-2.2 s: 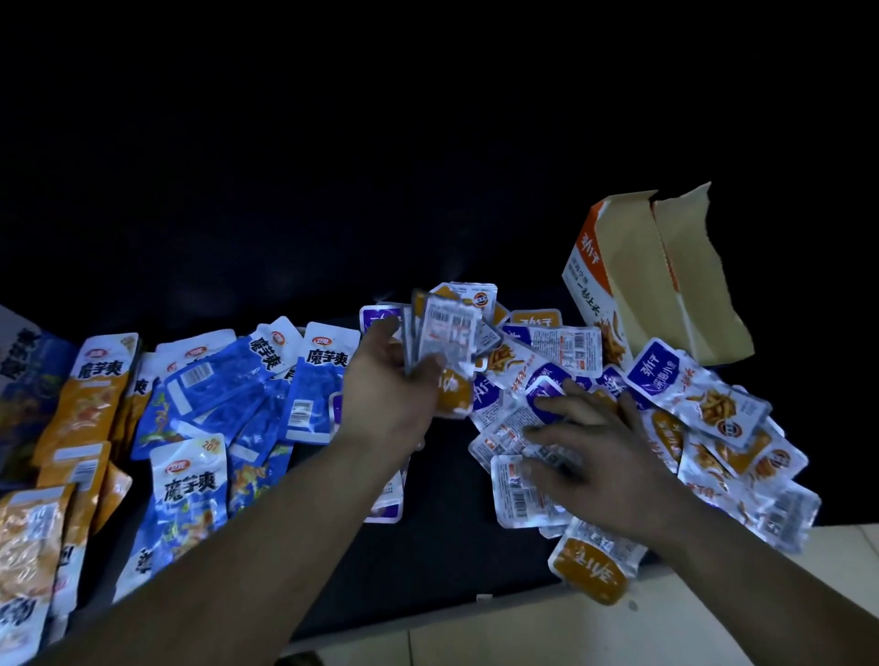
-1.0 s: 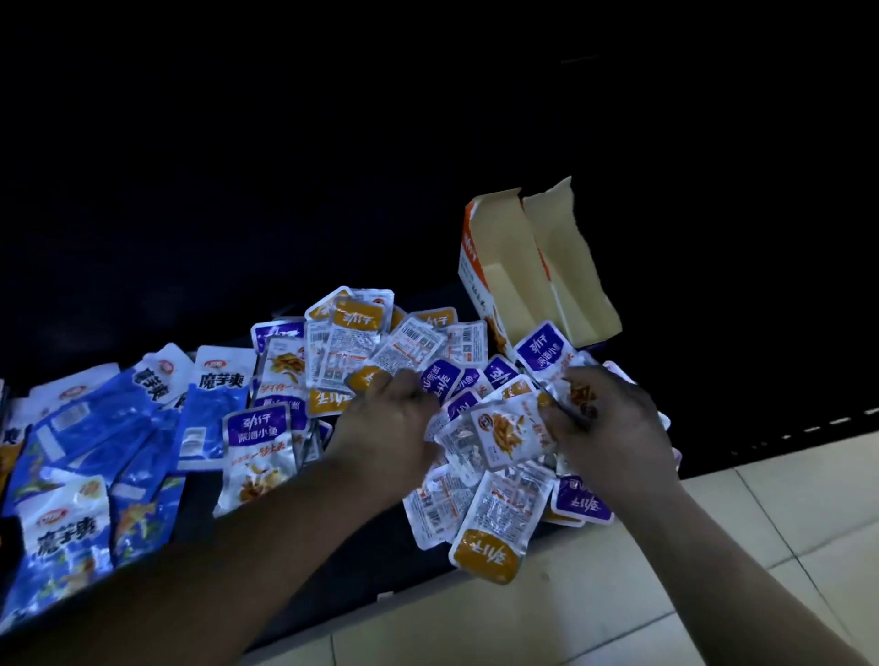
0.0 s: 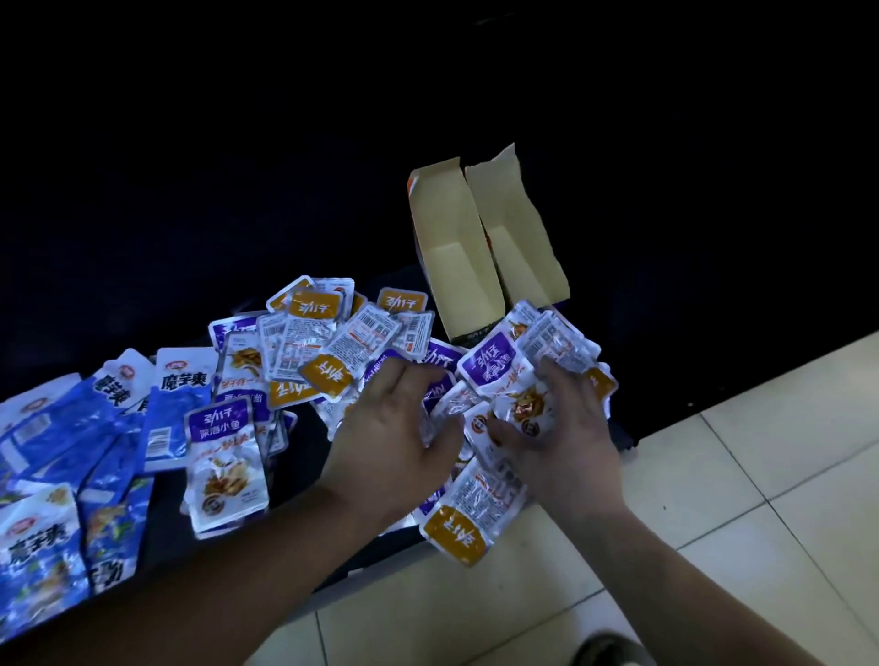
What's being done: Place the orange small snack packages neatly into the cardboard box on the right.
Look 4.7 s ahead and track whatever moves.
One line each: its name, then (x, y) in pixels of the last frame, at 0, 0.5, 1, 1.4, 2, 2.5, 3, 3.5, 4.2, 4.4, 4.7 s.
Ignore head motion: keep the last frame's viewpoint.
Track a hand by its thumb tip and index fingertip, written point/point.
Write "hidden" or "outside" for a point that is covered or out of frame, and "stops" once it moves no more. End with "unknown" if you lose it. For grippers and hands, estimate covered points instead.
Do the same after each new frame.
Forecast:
purple-label snack packet: (511, 389) (424, 406) (240, 426) (200, 450) stops
orange-label snack packet: hidden hidden (562, 534) (562, 534) (576, 538) (586, 541) (600, 552) (437, 489) (257, 374) (289, 351) (289, 351)
purple-label snack packet: hidden (588, 545) (588, 545) (588, 545) (574, 518) (564, 501) (523, 538) (432, 620) (312, 386) (309, 376) (227, 461)
left hand: (451, 431)/(438, 384) (424, 431)/(425, 439) (230, 437)/(224, 449) (202, 456)/(187, 463) (423, 518)/(412, 506) (577, 600)/(569, 557) (579, 593)/(578, 551) (432, 543)/(395, 528) (226, 375)/(199, 356) (238, 384)/(224, 367) (226, 477)/(198, 437)
right hand: (494, 421)/(535, 361) (416, 462)/(456, 379) (286, 464)/(290, 416) (272, 480)/(261, 442) (447, 556)/(459, 555) (587, 566)/(604, 506) (608, 604)/(615, 537) (430, 542)/(428, 491) (317, 394)/(302, 335) (308, 389)/(314, 319) (237, 484)/(243, 407)

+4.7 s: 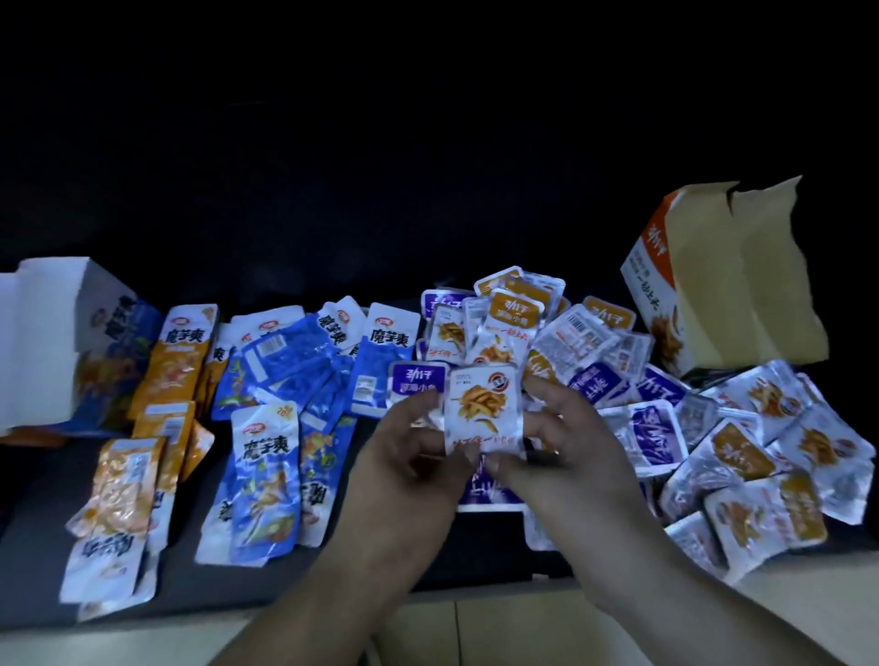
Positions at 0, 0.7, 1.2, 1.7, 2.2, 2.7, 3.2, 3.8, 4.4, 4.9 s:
purple-label snack packet: (483, 433) (448, 517) (444, 526) stops
orange-label snack packet: hidden hidden (577, 337) (550, 282) (490, 319) stops
purple-label snack packet: hidden hidden hidden hidden hidden (651, 334) (651, 404) (592, 384) (507, 410) (564, 336)
purple-label snack packet: hidden hidden hidden hidden hidden (711, 294) (734, 376) (692, 375) (631, 352) (688, 366)
left hand: (478, 448)/(454, 401) (466, 477)/(452, 448) (587, 410)/(575, 345) (519, 300)/(533, 297) (566, 431)/(575, 421) (597, 472)/(590, 411) (637, 488)/(621, 422) (589, 412)/(561, 368) (501, 427)/(490, 402) (573, 370)/(564, 334)
right hand: (488, 458)/(511, 386) (507, 456)/(506, 444) (616, 413)/(628, 365) (622, 390)/(629, 356) (566, 369)/(602, 334) (701, 345)/(727, 365) (713, 412)/(722, 436) (644, 414)/(665, 406) (633, 366)/(647, 355) (679, 387)/(690, 381)

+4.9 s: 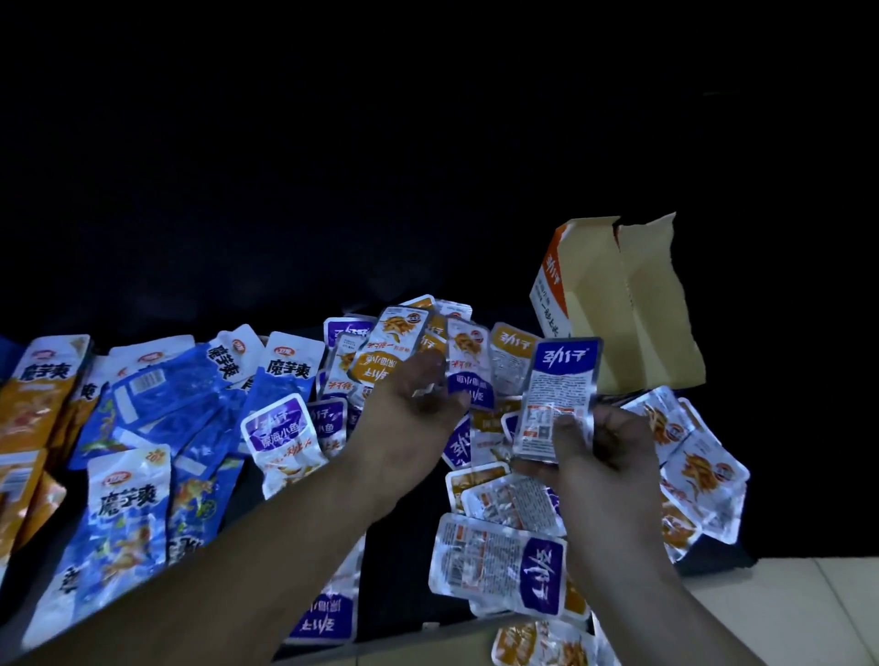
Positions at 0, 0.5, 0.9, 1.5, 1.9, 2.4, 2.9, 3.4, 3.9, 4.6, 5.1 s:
purple-label snack packet: (331, 597) (331, 597) (331, 597) (331, 597) (331, 597) (331, 597) (331, 597) (331, 597) (319, 566) (334, 574) (334, 574)
purple-label snack packet: (286, 446) (286, 446) (286, 446) (286, 446) (286, 446) (286, 446) (272, 449) (260, 452) (298, 457) (281, 485) (281, 485)
orange-label snack packet: (387, 346) (387, 346) (387, 346) (387, 344) (429, 341) (447, 326) (456, 332) stops
purple-label snack packet: (468, 363) (478, 361) (481, 350) (322, 381) (282, 390) (317, 380) (343, 385) stops
purple-label snack packet: (556, 398) (541, 397) (533, 388) (525, 338) stops
orange-label snack packet: (540, 644) (540, 644) (540, 644) (540, 644) (540, 644) (540, 644) (540, 644) (540, 644) (540, 644) (555, 654) (567, 662)
left hand: (462, 401)/(455, 364) (458, 412)/(460, 398) (490, 385)/(490, 365) (288, 425)/(293, 388) (228, 440)/(237, 401) (273, 433)/(278, 392) (293, 441)/(294, 416) (336, 584)/(305, 464) (327, 593)/(310, 465) outside/(540, 651) outside/(573, 614)
right hand: (560, 416)/(570, 410) (549, 414)/(560, 410) (551, 410)/(556, 399) (390, 404)/(382, 349) (400, 413)/(405, 374) (406, 424)/(389, 370) (384, 427)/(386, 367) (321, 463)/(317, 405) (326, 556)/(320, 425) (542, 663)/outside outside/(638, 623)

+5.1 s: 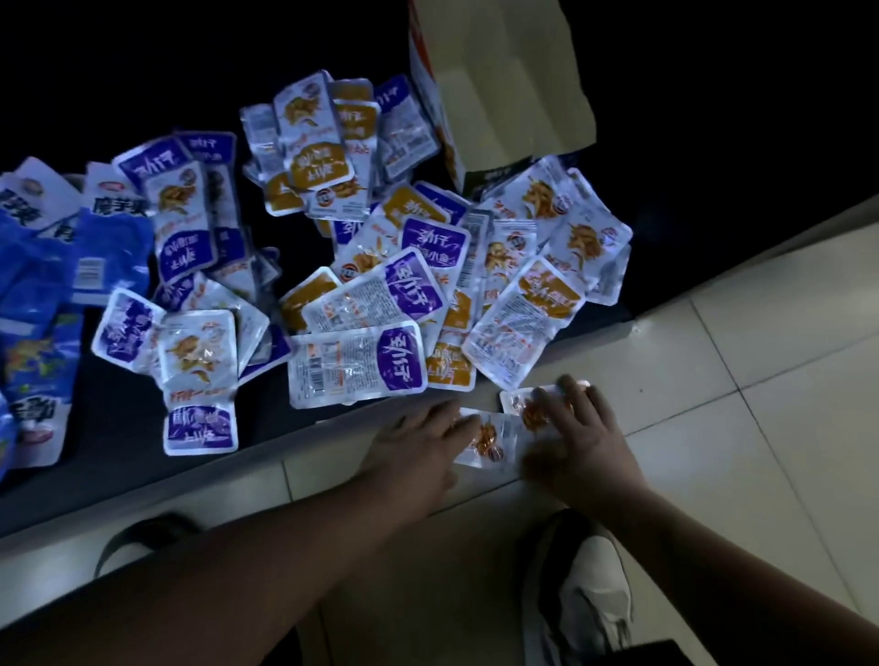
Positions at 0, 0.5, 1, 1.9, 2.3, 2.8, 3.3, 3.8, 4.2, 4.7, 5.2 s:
purple-label snack packet: (199, 380) (199, 380) (199, 380) (199, 380) (199, 380) (199, 380) (199, 380) (150, 416) (162, 391) (156, 358) (142, 337)
purple-label snack packet: (404, 126) (404, 126) (404, 126) (400, 122) (400, 99) (282, 167) (181, 243) (187, 230) stops
orange-label snack packet: (478, 439) (458, 472) (463, 343) (291, 114) (294, 125) (294, 133) stops
orange-label snack packet: (543, 408) (573, 461) (524, 325) (298, 137) hidden hidden hidden hidden hidden hidden hidden
left hand: (459, 463)/(479, 401) (462, 443)/(457, 438) (454, 339)/(451, 321) (287, 210)/(291, 169) (317, 223)/(333, 143) (242, 175)/(227, 154) (150, 295)/(141, 261) (176, 288)/(175, 245) (165, 338)/(154, 287) (188, 401)/(174, 333) (317, 274)/(321, 232)
right hand: (530, 465)/(541, 399) (540, 453)/(558, 452) (475, 309)/(461, 304) (369, 156)/(398, 128) (387, 144)/(385, 68) (263, 244)/(235, 159) (195, 277)/(172, 238) (214, 260)/(188, 216) (221, 297)/(192, 264) (212, 346)/(188, 303) (382, 217)/(370, 187)

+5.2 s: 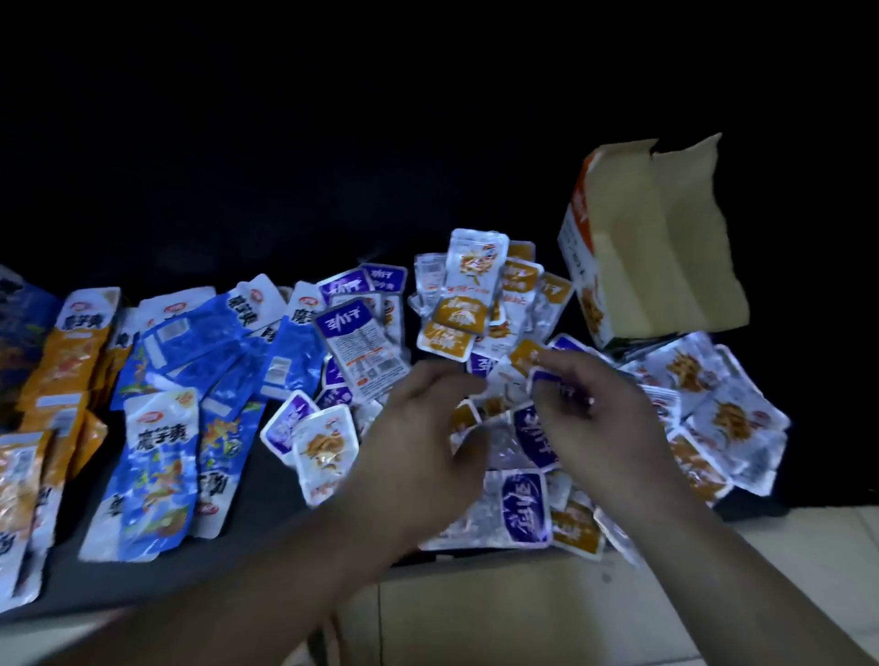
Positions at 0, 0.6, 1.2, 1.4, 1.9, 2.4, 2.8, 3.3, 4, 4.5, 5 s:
purple-label snack packet: (324, 456) (324, 456) (324, 456) (324, 456) (324, 456) (324, 456) (324, 456) (322, 454) (319, 451) (329, 437) (328, 452)
purple-label snack packet: (290, 426) (290, 426) (290, 426) (290, 426) (290, 426) (290, 426) (290, 426) (290, 426) (278, 421) (320, 393) (342, 382)
purple-label snack packet: hidden hidden (547, 391) (559, 413) (549, 298) (424, 443) (395, 444) (383, 430) (386, 426) (389, 424) (383, 431)
purple-label snack packet: (492, 512) (492, 512) (492, 512) (492, 512) (492, 512) (496, 494) (447, 464) (381, 471) (386, 486) (382, 478) (376, 495)
left hand: (481, 424)/(487, 383) (507, 435)/(530, 399) (537, 408)/(582, 397) (552, 398)/(563, 360) (526, 337)/(544, 287) (405, 459)/(400, 404) (384, 494)/(385, 470) (342, 493)/(323, 479) (346, 504)/(312, 422) (350, 478)/(326, 396) (338, 480)/(335, 425)
right hand: (543, 378)/(534, 348) (529, 427)/(540, 360) (561, 425)/(573, 366) (588, 413)/(590, 366) (601, 409)/(602, 378) (485, 500)/(498, 469) (438, 437)/(457, 466) (376, 474)/(402, 465) (381, 486)/(395, 396) (375, 483)/(388, 381) (396, 485)/(401, 416)

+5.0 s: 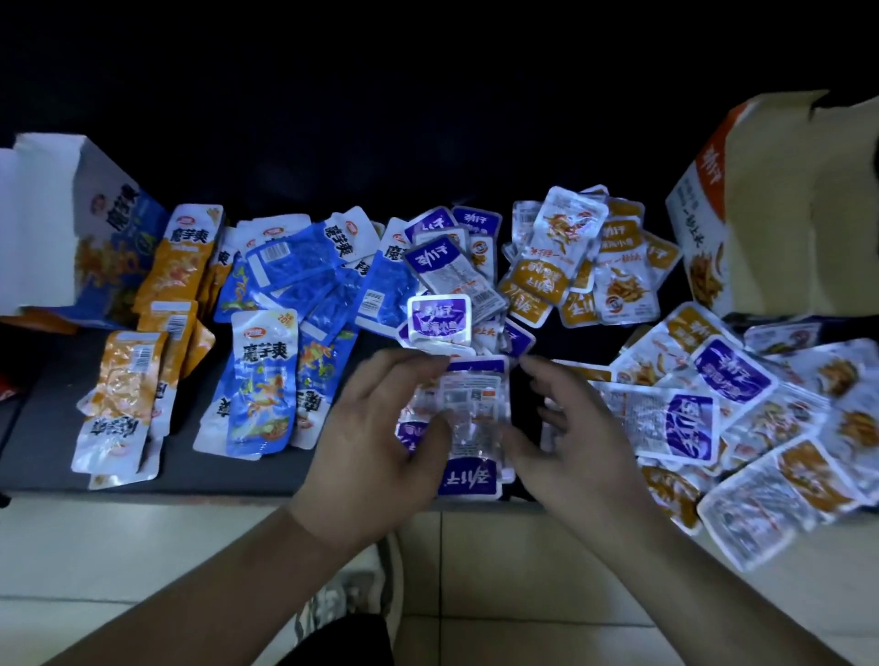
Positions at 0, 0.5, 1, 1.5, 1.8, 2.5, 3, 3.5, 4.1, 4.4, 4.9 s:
purple-label snack packet: (655, 423) (657, 425) (532, 403) (424, 417) (425, 391) (430, 430) stops
purple-label snack packet: (724, 373) (724, 373) (670, 388) (634, 408) (644, 401) (645, 373) (444, 269) (484, 251) stops
orange-label snack packet: (666, 343) (666, 343) (666, 343) (666, 343) (666, 343) (666, 343) (666, 343) (666, 343) (652, 348) (650, 315) (645, 270)
purple-label snack packet: hidden hidden hidden hidden hidden hidden hidden hidden hidden (719, 345) (685, 350)
orange-label snack packet: hidden hidden hidden hidden hidden hidden hidden hidden (805, 416) (810, 392) (778, 412)
left hand: (442, 412)/(443, 360) (625, 463)/(629, 377) (547, 462)/(494, 382) (448, 469)/(395, 395) (522, 462)/(505, 407) (623, 390)/(614, 405) (448, 288)/(450, 278) (468, 286)/(463, 266) (716, 413)/(620, 330) (716, 367)/(649, 356) (707, 402)/(651, 348)
right hand: (493, 425)/(511, 359) (699, 478)/(725, 463) (632, 429)/(641, 410) (482, 431)/(488, 407) (563, 421)/(572, 413) (666, 440)/(673, 445) (529, 300)/(532, 295) (593, 304)/(591, 303) (759, 448)/(777, 436) (765, 397)/(775, 401) (776, 396)/(772, 399)

